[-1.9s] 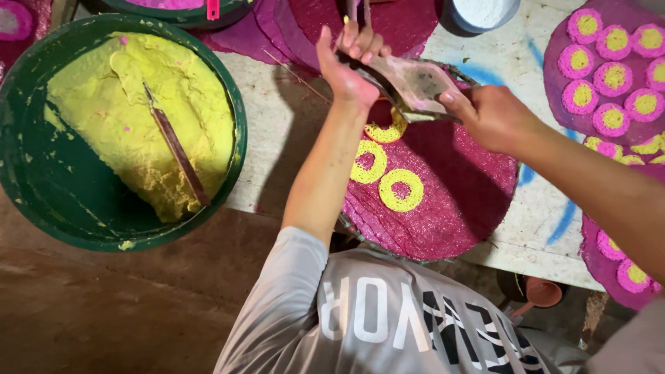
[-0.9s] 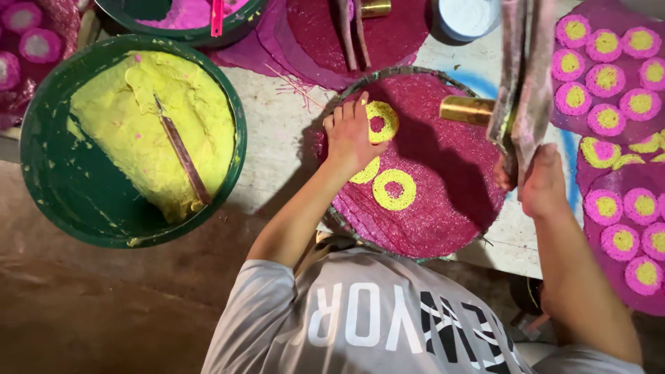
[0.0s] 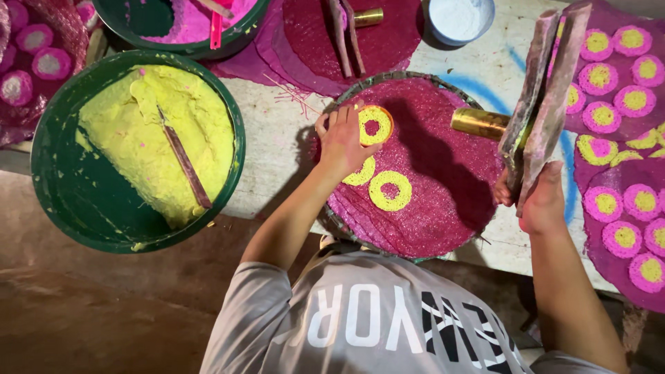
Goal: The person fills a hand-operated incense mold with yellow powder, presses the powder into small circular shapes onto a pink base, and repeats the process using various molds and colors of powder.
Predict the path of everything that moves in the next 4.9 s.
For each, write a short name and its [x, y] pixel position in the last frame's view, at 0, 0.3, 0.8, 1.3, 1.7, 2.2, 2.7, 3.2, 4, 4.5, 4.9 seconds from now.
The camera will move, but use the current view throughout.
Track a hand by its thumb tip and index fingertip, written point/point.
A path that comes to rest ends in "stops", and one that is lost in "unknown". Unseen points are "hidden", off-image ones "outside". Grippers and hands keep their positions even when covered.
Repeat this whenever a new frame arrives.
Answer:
wooden hand press with brass nozzle: [531, 125] [534, 125] [559, 129] [407, 297] [299, 328] [100, 188] [85, 170] [108, 155] [120, 159] [44, 127] [72, 120]
orange ring mold: [373, 125] [372, 127] [417, 97] [418, 82] stops
wooden-handled spatula: [183, 159] [183, 159] [183, 159] [183, 159] [183, 159] [183, 159] [231, 91] [192, 147] [153, 125] [171, 168] [128, 150]
left hand: [379, 148]/[359, 102] [376, 151]/[357, 108] [429, 123]/[412, 56] [387, 311]/[421, 279] [267, 322]/[296, 278] [122, 236]/[142, 210] [115, 191]/[94, 175] [139, 176]/[119, 152] [145, 170]/[132, 139] [85, 142]/[16, 113] [93, 124]/[36, 96]
right hand: [566, 167]/[508, 178] [567, 172]/[509, 182] [561, 184]/[525, 191] [466, 308]/[463, 243] [350, 339]/[361, 297] [147, 116]/[90, 89] [253, 97]/[257, 98] [211, 158]/[196, 137] [148, 156]/[129, 148] [189, 177]/[174, 167] [139, 155]/[124, 137]

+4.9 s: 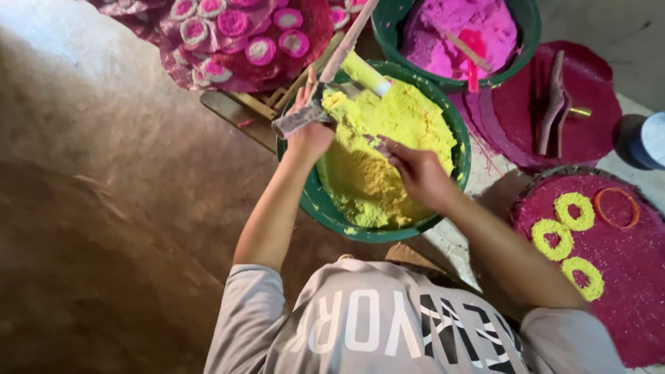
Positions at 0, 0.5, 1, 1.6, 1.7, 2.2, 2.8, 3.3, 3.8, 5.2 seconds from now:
wooden hand press with brass nozzle: [327, 99] [351, 142] [343, 120] [354, 132] [348, 132] [320, 97] [276, 74] [573, 270] outside outside
orange ring mold: [616, 208] [616, 208] [616, 208] [616, 208] [616, 208] [616, 208] [616, 208] [616, 208] [616, 208] [537, 272]
wooden-handled spatula: [382, 149] [439, 153] [444, 128] [450, 145] [471, 146] [382, 165] [383, 190] [373, 178] [364, 167] [364, 167]
left hand: [338, 109]/[320, 70] [366, 161]/[362, 122] [361, 130]/[359, 92] [373, 141]/[373, 102] [365, 143]/[363, 105] [333, 112]/[320, 78] [296, 110]/[294, 100] [498, 232]/[514, 238] outside [522, 296]/[533, 235]
right hand: [386, 157]/[381, 137] [386, 166]/[382, 154] [379, 141]/[376, 131] [398, 151]/[391, 138] [405, 154]/[399, 144] [382, 171]/[374, 145] [389, 203]/[380, 164] outside outside outside/[664, 323]

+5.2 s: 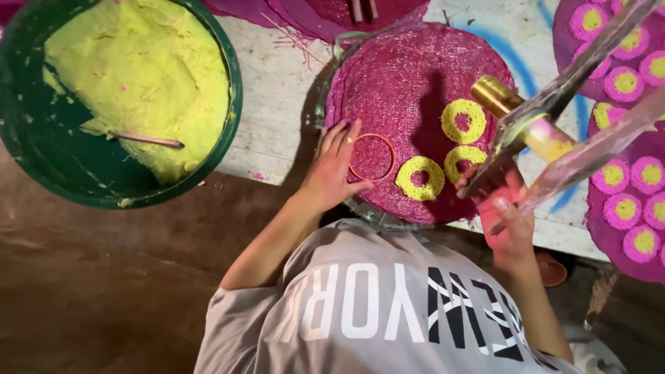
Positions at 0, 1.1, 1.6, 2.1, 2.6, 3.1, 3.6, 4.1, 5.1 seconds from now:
wooden hand press with brass nozzle: [540, 135] [408, 122] [409, 114] [396, 128] [530, 111] [576, 142] [492, 134] [442, 91] [446, 79]
orange ring mold: [371, 158] [373, 147] [373, 147] [373, 147] [375, 146] [410, 115] stops
left hand: [372, 185]/[356, 119] [292, 80]/[316, 65] [312, 65]/[332, 61] [294, 62]/[319, 66] [376, 182]/[371, 109] [409, 149]/[416, 78] [411, 65]/[448, 34] [326, 26]/[357, 29] [361, 17]/[372, 27]
right hand: [498, 203]/[488, 158] [455, 129]/[464, 169] [447, 129]/[467, 162] [436, 139]/[449, 178] [590, 155]/[528, 159] [632, 195]/[527, 184] [546, 164]/[489, 178] [482, 97]/[481, 135] [475, 91]/[484, 116]

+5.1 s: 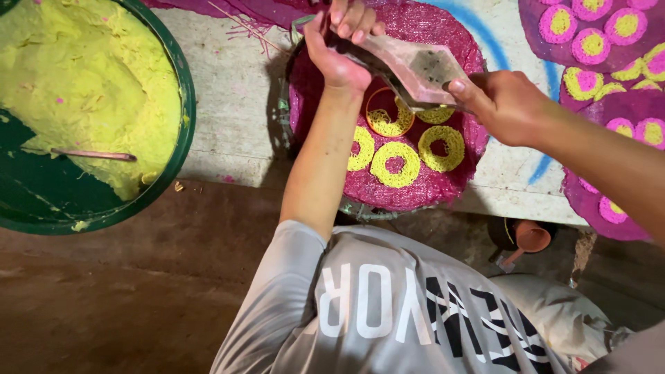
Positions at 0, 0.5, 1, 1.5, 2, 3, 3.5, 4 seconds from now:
wooden hand press with brass nozzle: [421, 73] [418, 94] [573, 101] [575, 99] [395, 93] [349, 67] [395, 56] [490, 97]
orange ring mold: [390, 111] [390, 111] [393, 117] [349, 92] [342, 106] [342, 106] [342, 106] [349, 103]
left hand: [322, 14]/[335, 24] [329, 28]/[342, 41] [385, 148]/[402, 78] [348, 124]/[345, 49] [304, 50]/[338, 3] [256, 15]/[270, 36] [306, 5]/[325, 6] [356, 125]/[356, 113]
right hand: [453, 84]/[464, 105] [460, 96]/[471, 130] [635, 142]/[545, 143] [623, 147]/[536, 149] [446, 100]/[441, 137] [378, 69]/[395, 90] [443, 58]/[445, 88] [526, 133]/[472, 142]

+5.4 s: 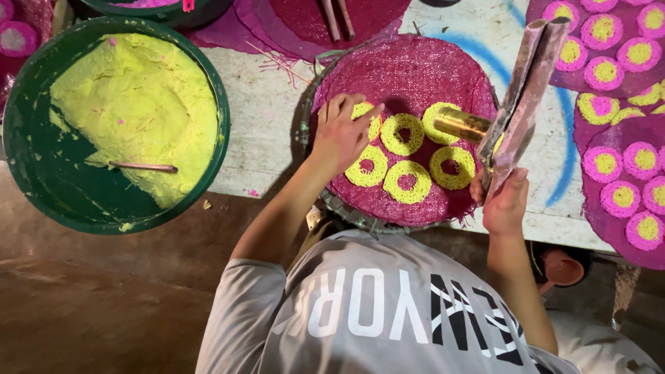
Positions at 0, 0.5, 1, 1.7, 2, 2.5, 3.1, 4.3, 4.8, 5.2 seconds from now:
wooden hand press with brass nozzle: [506, 133] [504, 137] [507, 131] [395, 276] [333, 317] [165, 218] outside [24, 117] [54, 133] outside
orange ring mold: [361, 122] [359, 123] [363, 118] [362, 57] stops
wooden-handled spatula: [136, 166] [136, 166] [136, 166] [136, 166] [136, 166] [136, 166] [125, 132] [121, 126] [115, 107] [114, 131]
left hand: [365, 131]/[381, 107] [358, 122]/[358, 97] [377, 139]/[358, 89] [373, 309]/[407, 256] [306, 321]/[325, 291] [132, 270]/[160, 240] outside [41, 129]/outside [89, 146]/[48, 123] [29, 128]/[1, 118]
right hand: [529, 171]/[483, 176] [527, 175]/[483, 175] [530, 173]/[485, 174] [440, 274]/[444, 217] [372, 342]/[381, 289] [256, 133]/[231, 125] [139, 145]/[121, 134] [129, 139]/[97, 123] [114, 122]/[77, 112] [144, 143]/[83, 126]

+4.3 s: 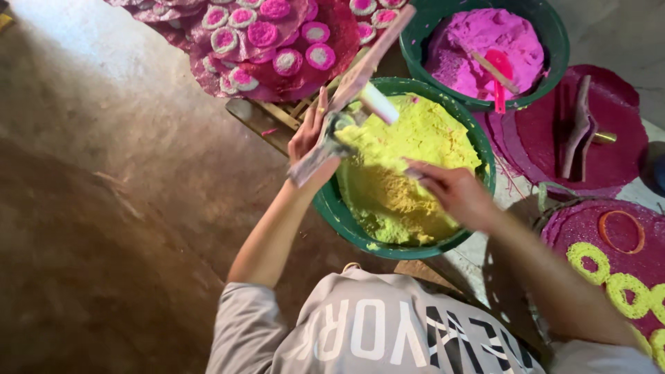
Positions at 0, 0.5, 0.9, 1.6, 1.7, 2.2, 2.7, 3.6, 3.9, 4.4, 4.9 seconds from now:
wooden hand press with brass nozzle: [341, 119] [337, 136] [320, 111] [362, 133] [364, 126] [322, 113] [577, 296] outside outside outside [609, 312]
orange ring mold: [621, 232] [621, 232] [621, 232] [621, 232] [621, 232] [621, 232] [621, 232] [621, 232] [621, 232] [578, 254] hidden
wooden-handled spatula: [418, 173] [460, 173] [406, 173] [428, 168] [450, 172] [402, 191] stops
round tray lined with pink mesh: [618, 280] [618, 280] [618, 280] [618, 280] [618, 280] [618, 280] [618, 280] [573, 290] [566, 284] [609, 295] [609, 295]
left hand: [337, 130]/[332, 96] [348, 158]/[342, 129] [342, 130]/[338, 115] [355, 133]/[347, 93] [358, 140]/[360, 95] [328, 162]/[328, 136] [515, 306]/[535, 283] [555, 206]/[550, 189] [488, 223]/[485, 207] [533, 277]/[546, 269] [587, 193]/outside
right hand: [415, 186]/[401, 160] [450, 181]/[423, 156] [422, 195]/[401, 160] [435, 173]/[421, 160] [440, 173]/[423, 153] [427, 211]/[418, 166] [650, 350]/[663, 296] outside outside outside/[662, 373] [626, 351]/[566, 355]

